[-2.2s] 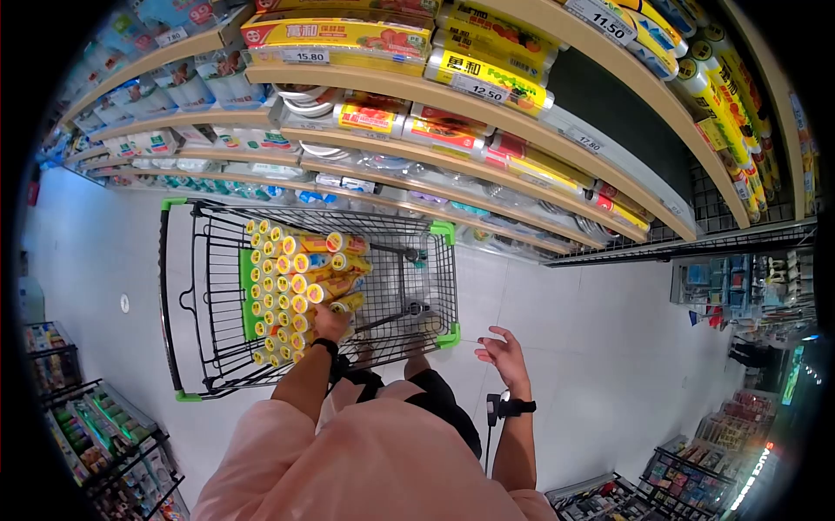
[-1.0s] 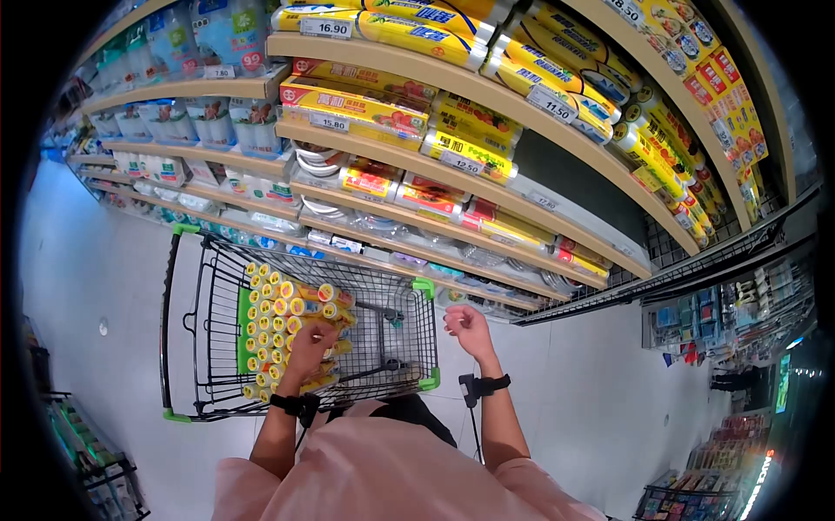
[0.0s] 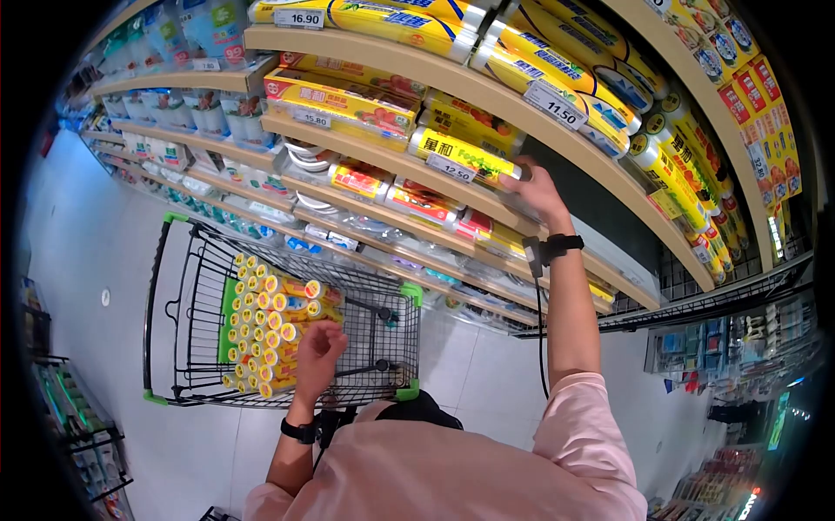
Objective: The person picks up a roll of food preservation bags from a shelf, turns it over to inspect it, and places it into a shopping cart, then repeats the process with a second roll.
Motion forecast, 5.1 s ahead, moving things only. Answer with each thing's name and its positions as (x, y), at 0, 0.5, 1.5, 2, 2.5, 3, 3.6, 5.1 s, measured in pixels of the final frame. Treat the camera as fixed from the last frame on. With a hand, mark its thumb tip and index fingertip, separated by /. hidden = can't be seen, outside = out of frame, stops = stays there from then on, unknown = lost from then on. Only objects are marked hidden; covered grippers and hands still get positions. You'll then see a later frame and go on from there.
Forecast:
yellow roll of food bags: (467, 159) (483, 179) (357, 330) (337, 333) (324, 319) (317, 319) (316, 323) (331, 365)
left hand: (344, 338)/(339, 330) (325, 335)/(320, 327) (287, 347)/(285, 315) (315, 383)/(287, 328) (274, 338)/(289, 322) (269, 348)/(274, 318) (275, 358)/(289, 328) (295, 391)/(298, 352)
right hand: (502, 173)/(509, 161) (538, 198)/(530, 196) (413, 361)/(420, 328) (335, 372)/(356, 326) (339, 362)/(369, 329) (339, 371)/(366, 333) (330, 375)/(358, 336) (311, 386)/(329, 344)

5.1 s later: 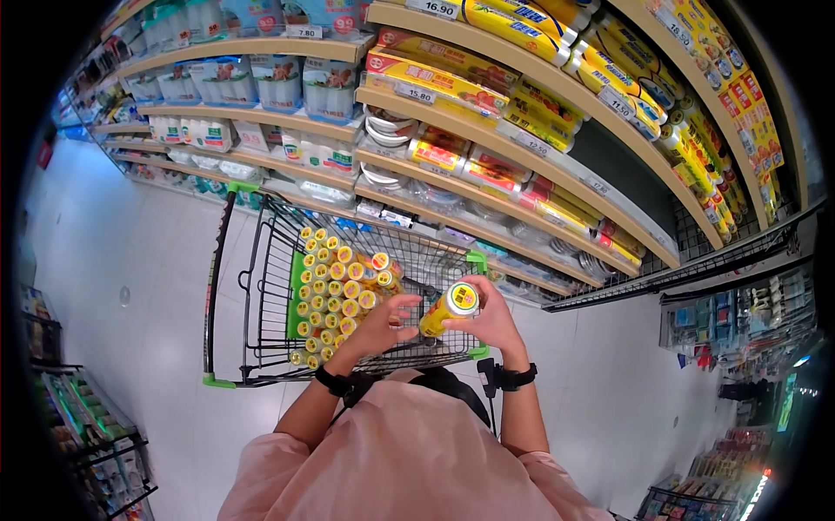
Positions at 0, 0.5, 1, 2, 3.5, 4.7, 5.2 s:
yellow roll of food bags: (449, 309) (428, 325) (389, 333) (385, 318) hidden hidden hidden
yellow roll of food bags: (543, 113) (543, 113) (543, 113) (543, 113) (550, 120) (584, 144) (546, 237)
left hand: (419, 335)/(418, 299) (437, 336)/(430, 303) (396, 342)/(379, 327) (378, 322)/(370, 327) (453, 298)/(450, 295) (453, 285)/(451, 282) (504, 250)/(484, 205)
right hand: (445, 323)/(460, 282) (434, 342)/(432, 307) (469, 343)/(471, 329) (487, 332)/(487, 322) (566, 144)/(571, 137) (612, 165)/(604, 161) (585, 245)/(571, 239)

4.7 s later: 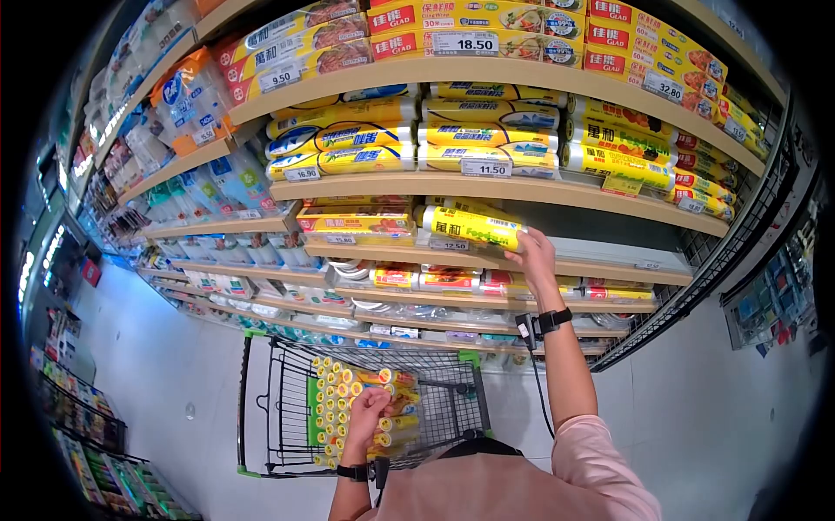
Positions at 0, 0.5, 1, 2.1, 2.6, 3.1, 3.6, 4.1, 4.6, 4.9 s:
yellow roll of food bags: (475, 228) (437, 343) (401, 378) (348, 393) (373, 419) (371, 408) (364, 378) (360, 381) (342, 394) (328, 405)
left hand: (386, 397)/(386, 394) (386, 368)/(368, 333) (360, 365)/(367, 355) (364, 409)/(351, 367) (377, 444)/(358, 401) (377, 436)/(353, 391) (357, 396)/(323, 355) (332, 369)/(358, 379) (334, 399)/(339, 381) (347, 419)/(331, 383)
right hand: (519, 231)/(522, 227) (499, 333)/(485, 332) (467, 378)/(464, 357) (388, 421)/(393, 390) (395, 420)/(411, 382) (394, 411)/(396, 392) (407, 398)/(414, 367) (371, 399)/(381, 366) (348, 408)/(357, 371) (357, 408)/(342, 378)

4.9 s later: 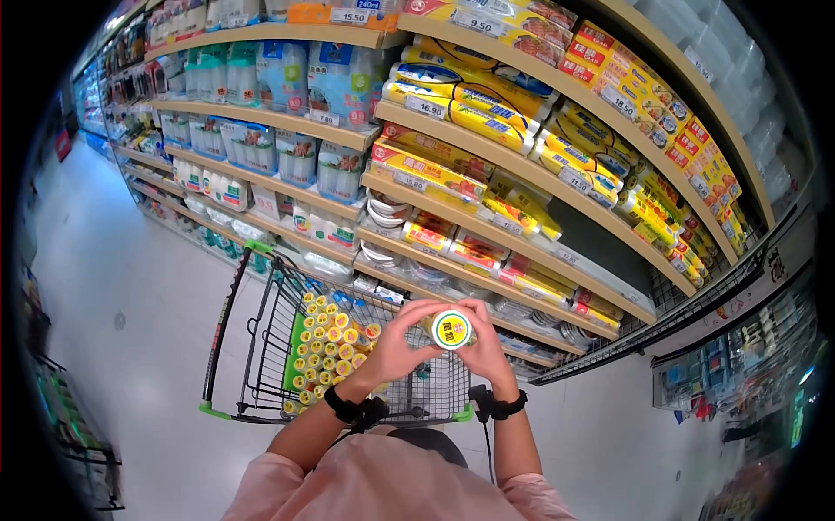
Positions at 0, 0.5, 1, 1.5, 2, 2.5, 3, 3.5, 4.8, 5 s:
yellow roll of food bags: (447, 328) (444, 331) (438, 325) (431, 318) (423, 327) (439, 355) (410, 384) (375, 407) hidden hidden
left hand: (441, 350)/(442, 308) (447, 343)/(428, 311) (451, 342)/(419, 314) (434, 326)/(401, 305) (393, 318)/(412, 331) (397, 362)/(403, 362) (421, 395)/(414, 376) (380, 414)/(372, 400) (397, 376)/(397, 371) (411, 371)/(411, 365)
right hand: (444, 341)/(447, 306) (441, 343)/(447, 306) (441, 346)/(452, 313) (449, 354)/(462, 321) (426, 347)/(443, 310) (432, 368)/(438, 340) (419, 396)/(419, 378) (449, 414)/(451, 405) (475, 370)/(474, 365) (497, 342)/(498, 340)

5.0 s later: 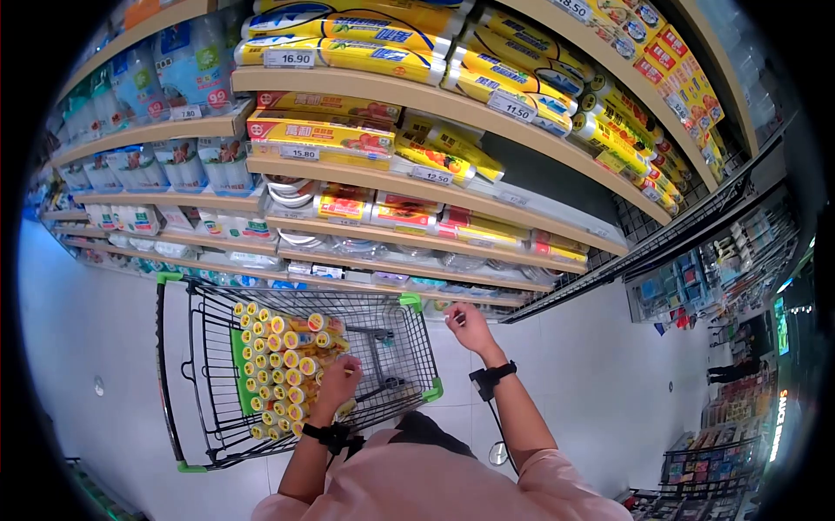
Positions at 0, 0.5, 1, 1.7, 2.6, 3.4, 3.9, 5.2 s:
yellow roll of food bags: (467, 154) (467, 154) (463, 152) (510, 171) (499, 274) (501, 301) (470, 322) (335, 357)
left hand: (358, 373)/(357, 365) (391, 343)/(391, 329) (409, 344)/(400, 336) (443, 324)/(434, 317) (493, 289)/(472, 269) (489, 307)/(471, 280) (430, 325)/(419, 303) (275, 343)/(282, 333)
right hand: (448, 318)/(448, 316) (501, 226)/(504, 209) (496, 173)/(495, 158) (536, 185)/(535, 178) (517, 301)/(506, 274) (507, 322)/(497, 288) (474, 349)/(453, 298) (377, 376)/(389, 333)

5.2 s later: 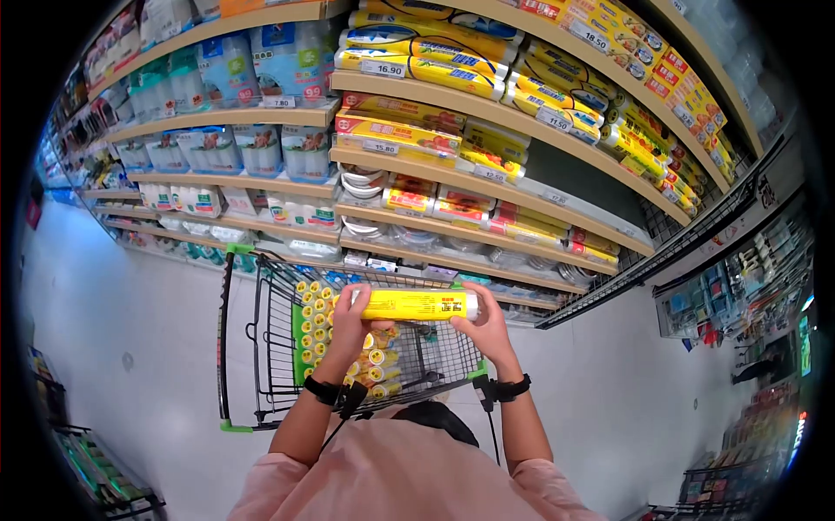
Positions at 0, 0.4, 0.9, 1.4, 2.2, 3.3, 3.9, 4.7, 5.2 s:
yellow roll of food bags: (415, 305) (416, 302) (429, 302) (455, 300) (401, 325) (431, 340) (429, 355) (403, 367) (387, 357)
left hand: (366, 288)/(369, 284) (378, 304)/(371, 287) (378, 293)/(392, 303) (395, 305)/(406, 298) (356, 317)/(354, 305) (340, 331)/(345, 337) (322, 346)/(331, 352) (332, 358)/(338, 360) (345, 357)/(348, 357)
right hand: (451, 321)/(463, 285) (460, 310)/(466, 285) (454, 318)/(458, 292) (437, 321)/(443, 286) (430, 344)/(431, 316) (440, 352)/(442, 325) (435, 361)/(442, 340) (409, 370)/(410, 362) (392, 364)/(396, 368)

